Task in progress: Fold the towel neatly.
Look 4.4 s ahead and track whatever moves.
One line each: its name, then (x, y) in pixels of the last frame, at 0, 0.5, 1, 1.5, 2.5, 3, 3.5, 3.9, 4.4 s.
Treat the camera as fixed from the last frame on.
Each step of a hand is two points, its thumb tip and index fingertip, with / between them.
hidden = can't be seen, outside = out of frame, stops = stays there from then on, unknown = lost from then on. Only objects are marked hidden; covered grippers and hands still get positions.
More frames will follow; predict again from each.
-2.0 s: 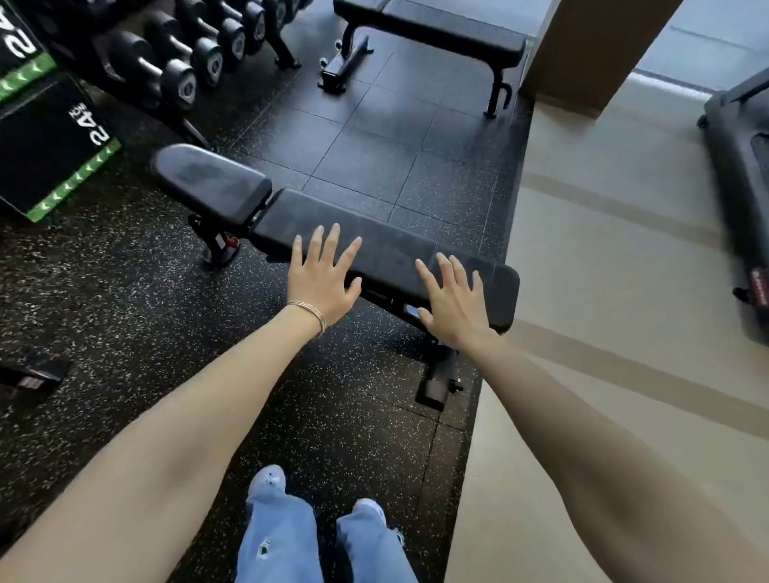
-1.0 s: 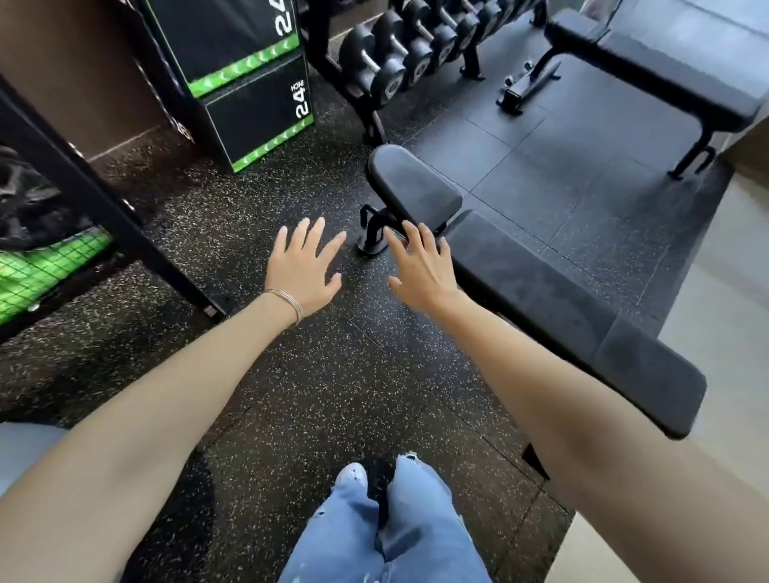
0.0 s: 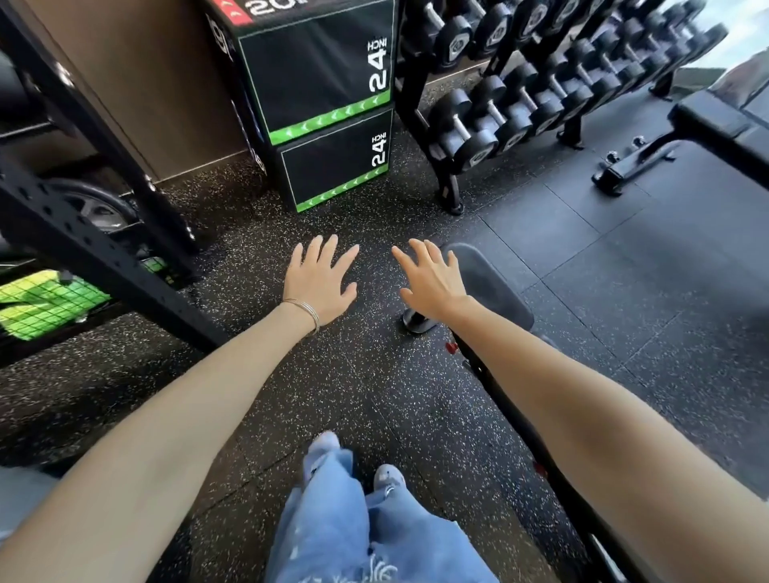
left hand: (354, 278)/(355, 240) (324, 181)/(327, 152) (304, 112)/(303, 88) (305, 48)/(302, 28) outside outside outside outside outside
right hand: (403, 286)/(398, 241) (364, 184)/(365, 147) (346, 116)/(347, 82) (342, 46)/(341, 19) outside outside outside outside outside

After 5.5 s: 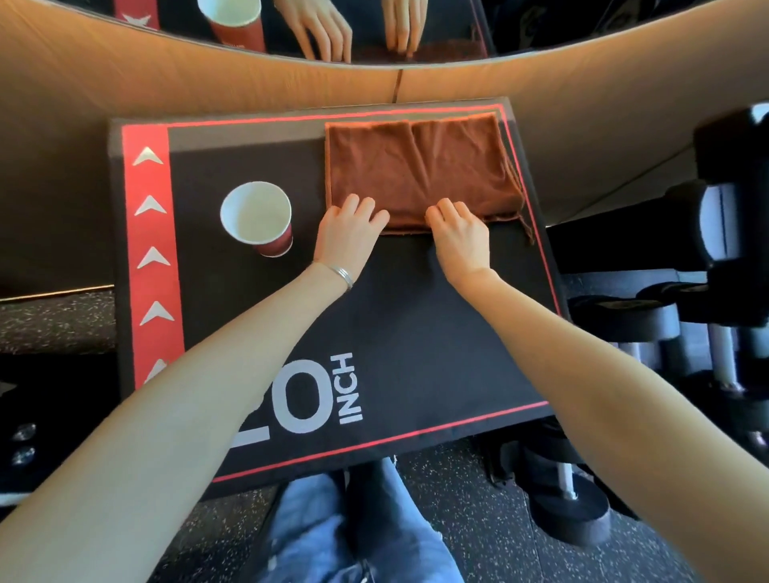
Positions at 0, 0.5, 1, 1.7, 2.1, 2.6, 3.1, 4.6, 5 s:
brown towel: (421, 172) (415, 298) (407, 323) (404, 346) (403, 344) (405, 347) (410, 356) (471, 337) (466, 335)
left hand: (362, 221)/(374, 211) (324, 366)/(346, 358) (365, 357)/(368, 309) (330, 320)/(329, 284) (330, 310)/(334, 286) (318, 368)/(290, 330) (323, 381)/(289, 370) (437, 382)/(424, 344) (419, 347)/(415, 305)
right hand: (460, 245)/(441, 240) (441, 367)/(425, 362) (427, 365)/(436, 324) (382, 409)/(379, 378) (352, 407)/(346, 381) (354, 344)/(336, 329) (327, 320)/(304, 307) (470, 388)/(449, 335) (444, 376)/(442, 340)

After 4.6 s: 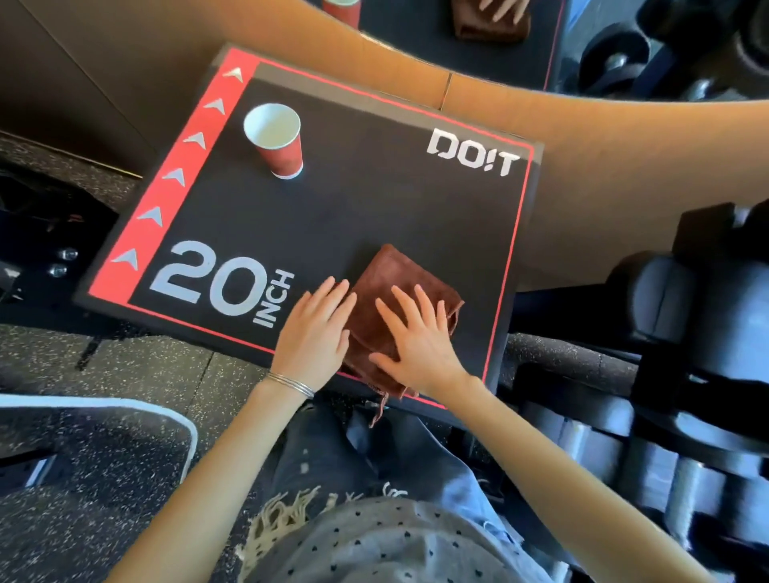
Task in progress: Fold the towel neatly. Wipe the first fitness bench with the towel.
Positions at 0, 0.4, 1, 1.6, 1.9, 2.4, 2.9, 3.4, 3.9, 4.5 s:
brown towel: (400, 315) (401, 316) (393, 315) (365, 467) outside outside outside outside outside outside
left hand: (343, 326)/(351, 291) (348, 295)/(363, 261) (317, 293)/(347, 266) (328, 356)/(379, 349) outside outside outside outside outside outside
right hand: (373, 352)/(379, 299) (362, 337)/(377, 308) (353, 312)/(379, 297) (369, 427)/(378, 452) outside outside outside outside outside outside

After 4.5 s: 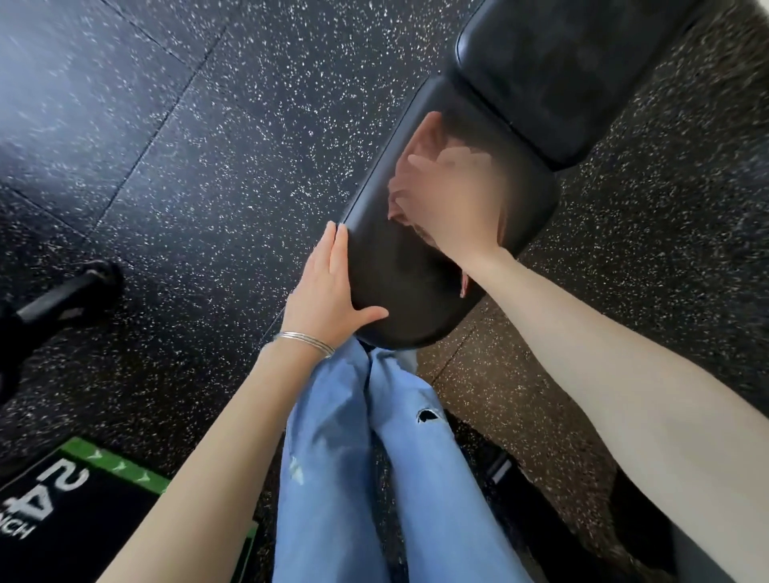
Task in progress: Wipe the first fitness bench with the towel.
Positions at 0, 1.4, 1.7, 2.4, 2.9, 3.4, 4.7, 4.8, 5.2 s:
brown towel: (442, 186) (431, 114) (432, 129) (521, 174) (537, 181) (510, 250) (482, 253) (457, 282) (417, 312)
left hand: (384, 307)/(337, 220) (399, 238)/(352, 174) (406, 225)/(355, 170) (431, 205)/(367, 148) (430, 213)/(369, 149) (415, 240)/(366, 156) (354, 299)/(337, 223) (351, 301)/(337, 230) (295, 305)/(300, 249)
right hand: (404, 193)/(418, 161) (395, 87)/(419, 75) (402, 129)/(416, 104) (500, 171)/(508, 140) (524, 179)/(534, 149) (492, 266)/(503, 236) (463, 269)/(475, 235) (446, 315)/(447, 274) (405, 354)/(389, 312)

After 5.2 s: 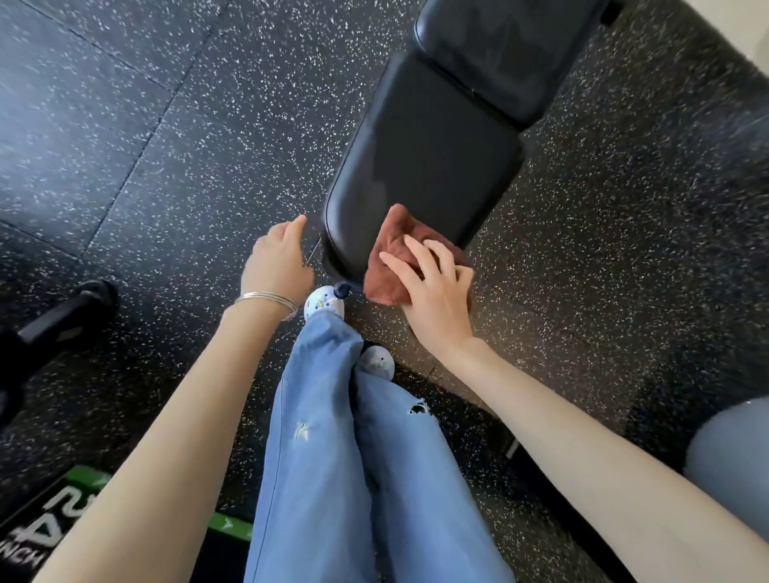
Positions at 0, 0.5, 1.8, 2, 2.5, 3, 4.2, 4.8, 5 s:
brown towel: (412, 256) (370, 150) (453, 206) (469, 170) (492, 117) (485, 123) (455, 14) (469, 26) (445, 16)
left hand: (298, 264)/(297, 213) (281, 247)/(283, 203) (379, 161)/(355, 122) (386, 147)/(361, 112) (405, 124)/(370, 90) (416, 107)/(373, 84) (425, 67)/(387, 45) stops
right hand: (407, 299)/(387, 259) (333, 147)/(343, 133) (444, 241)/(439, 197) (458, 196)/(459, 153) (458, 140)/(467, 103) (469, 119)/(471, 105) (431, 28)/(433, 13) (440, 31)/(444, 17) (410, 14)/outside

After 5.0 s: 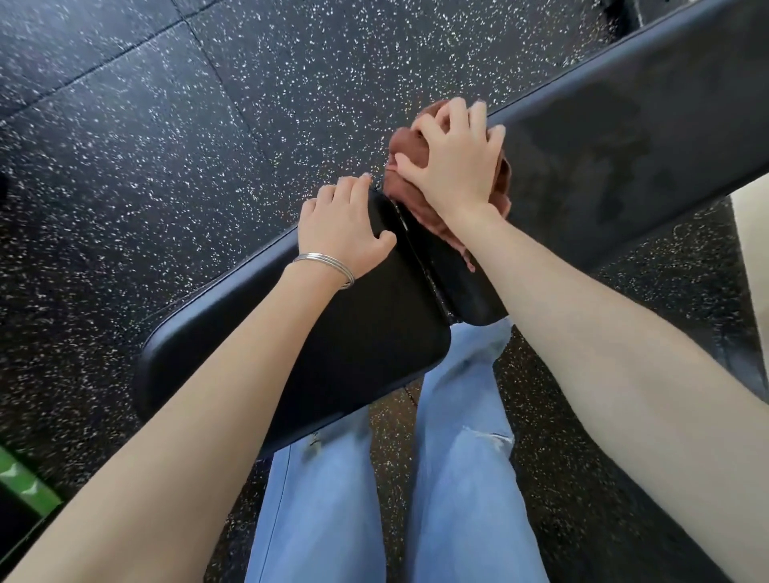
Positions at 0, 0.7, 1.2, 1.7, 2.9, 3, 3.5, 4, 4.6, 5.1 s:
brown towel: (442, 174) (507, 293) (586, 225) (617, 163) (488, 161) (513, 143) (553, 132) (536, 161) (489, 159) (617, 207)
left hand: (384, 226)/(362, 170) (435, 205)/(407, 146) (445, 202)/(409, 142) (435, 198)/(406, 142) (430, 205)/(408, 147) (431, 205)/(409, 144) (472, 178)/(437, 122) (443, 185)/(415, 131) (428, 204)/(396, 167) (492, 174)/(460, 111)
right hand: (402, 152)/(422, 134) (492, 297)/(494, 282) (569, 205)/(581, 195) (620, 135)/(639, 121) (463, 150)/(465, 132) (491, 131)/(494, 113) (522, 131)/(527, 111) (506, 171)/(506, 149) (450, 152)/(456, 135) (605, 189)/(610, 174)

